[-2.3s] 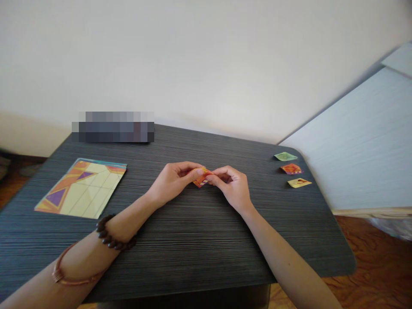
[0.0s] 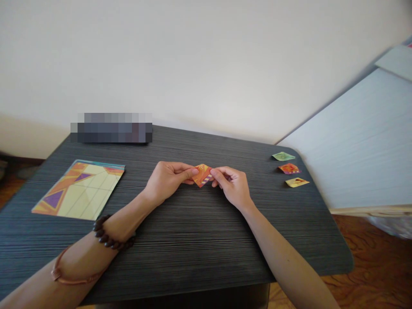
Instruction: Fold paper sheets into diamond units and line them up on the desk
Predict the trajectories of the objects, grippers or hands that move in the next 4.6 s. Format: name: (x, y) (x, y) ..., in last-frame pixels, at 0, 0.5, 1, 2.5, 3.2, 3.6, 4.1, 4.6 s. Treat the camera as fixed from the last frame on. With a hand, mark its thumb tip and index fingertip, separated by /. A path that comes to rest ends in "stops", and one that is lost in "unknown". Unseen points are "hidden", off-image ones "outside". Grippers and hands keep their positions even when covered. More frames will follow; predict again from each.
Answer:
left hand: (199, 171)/(199, 172) (199, 171)/(201, 174) (203, 181)/(204, 177) (205, 178)/(204, 188) (200, 173)/(202, 179) (199, 176)/(200, 166) (196, 174)/(199, 173) (196, 185)/(195, 180)
right hand: (212, 172)/(209, 175) (206, 178)/(203, 180) (212, 172)/(207, 172) (208, 177)/(209, 181) (210, 177)/(208, 183) (212, 175)/(209, 180) (214, 173)/(211, 181) (209, 184)/(206, 171)

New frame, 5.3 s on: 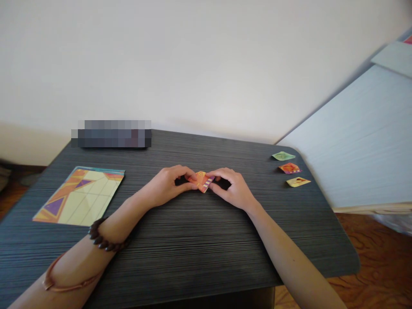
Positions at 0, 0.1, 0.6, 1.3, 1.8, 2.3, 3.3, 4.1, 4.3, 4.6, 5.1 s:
right hand: (211, 186)/(206, 177) (212, 183)/(205, 176) (208, 184)/(202, 181) (208, 180)/(207, 181) (209, 176)/(210, 180) (206, 178)/(209, 183) (206, 179)/(210, 182) (202, 181)/(211, 180) (202, 182)/(210, 180) (203, 182)/(209, 180) (209, 181)/(212, 177)

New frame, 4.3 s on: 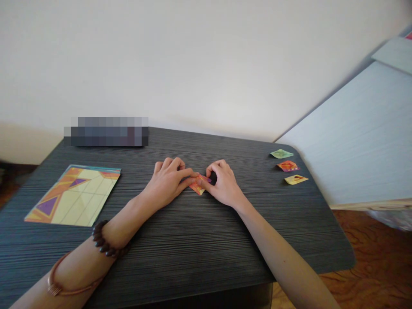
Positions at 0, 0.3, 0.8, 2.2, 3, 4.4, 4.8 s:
left hand: (196, 180)/(197, 176) (196, 181)/(196, 177) (194, 181)/(197, 176) (188, 183)/(198, 178) (191, 187)/(198, 178) (196, 186)/(196, 182) (192, 184)/(195, 184)
right hand: (200, 180)/(208, 178) (201, 180)/(207, 178) (207, 179)/(210, 175) (206, 182)/(208, 177) (210, 180)/(204, 174) (204, 183)/(204, 180) (208, 185)/(200, 183)

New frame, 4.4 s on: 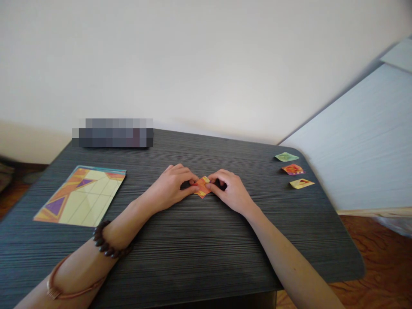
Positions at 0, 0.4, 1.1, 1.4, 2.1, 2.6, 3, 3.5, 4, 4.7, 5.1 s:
left hand: (200, 189)/(200, 185) (196, 187)/(199, 187) (190, 187)/(202, 188) (188, 188)/(201, 191) (200, 189)/(194, 187) (201, 185)/(200, 181) (201, 184)/(204, 186) (201, 186)/(201, 187) (199, 185)/(202, 185) (192, 183)/(201, 184) (199, 186)/(200, 188)
right hand: (207, 186)/(208, 183) (212, 188)/(204, 186) (213, 192)/(201, 189) (214, 191)/(201, 188) (205, 191)/(205, 182) (209, 190)/(209, 187) (209, 188)/(208, 185) (208, 186)/(208, 184) (210, 186)/(208, 190) (211, 185)/(209, 189) (209, 187)/(206, 189)

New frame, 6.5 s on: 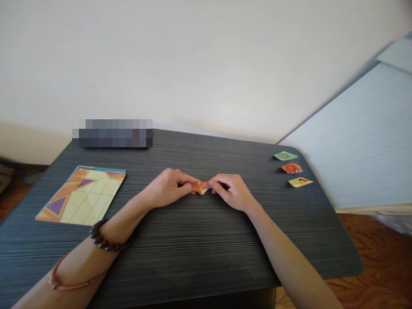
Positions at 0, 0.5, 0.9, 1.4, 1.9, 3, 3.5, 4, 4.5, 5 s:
orange patterned folded paper: (202, 187) (201, 183) (201, 181) (201, 187) (201, 185) (203, 195) (204, 193) (204, 193) (201, 196) (204, 182)
left hand: (193, 186)/(205, 186) (194, 190)/(205, 175) (202, 185)/(202, 183) (200, 180)/(201, 191) (206, 190)/(204, 189) (206, 189)/(204, 195) (199, 189)/(206, 193) (198, 191)/(209, 191) (195, 189)/(202, 191) (198, 182)/(203, 180)
right hand: (211, 184)/(207, 190) (213, 180)/(212, 189) (210, 183)/(212, 191) (209, 185)/(213, 194) (209, 186)/(210, 195) (207, 191)/(209, 198) (208, 189)/(208, 197) (210, 189)/(210, 198) (214, 194)/(206, 202) (212, 185)/(210, 190)

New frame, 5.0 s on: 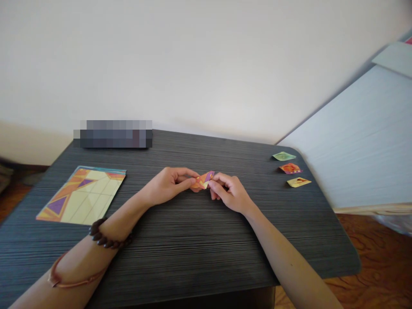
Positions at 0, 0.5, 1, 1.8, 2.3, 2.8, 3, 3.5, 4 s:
left hand: (197, 182)/(202, 180) (200, 185)/(205, 179) (204, 187)/(207, 184) (203, 185)/(205, 177) (204, 186)/(206, 176) (200, 181)/(205, 174) (200, 180)/(199, 179) (196, 179)/(189, 187) (198, 180)/(189, 183)
right hand: (211, 185)/(209, 190) (212, 178)/(211, 180) (209, 182)/(210, 182) (207, 189)/(209, 181) (207, 189)/(208, 182) (205, 180)/(208, 183) (205, 181)/(207, 185) (204, 181)/(207, 186) (205, 184)/(209, 190)

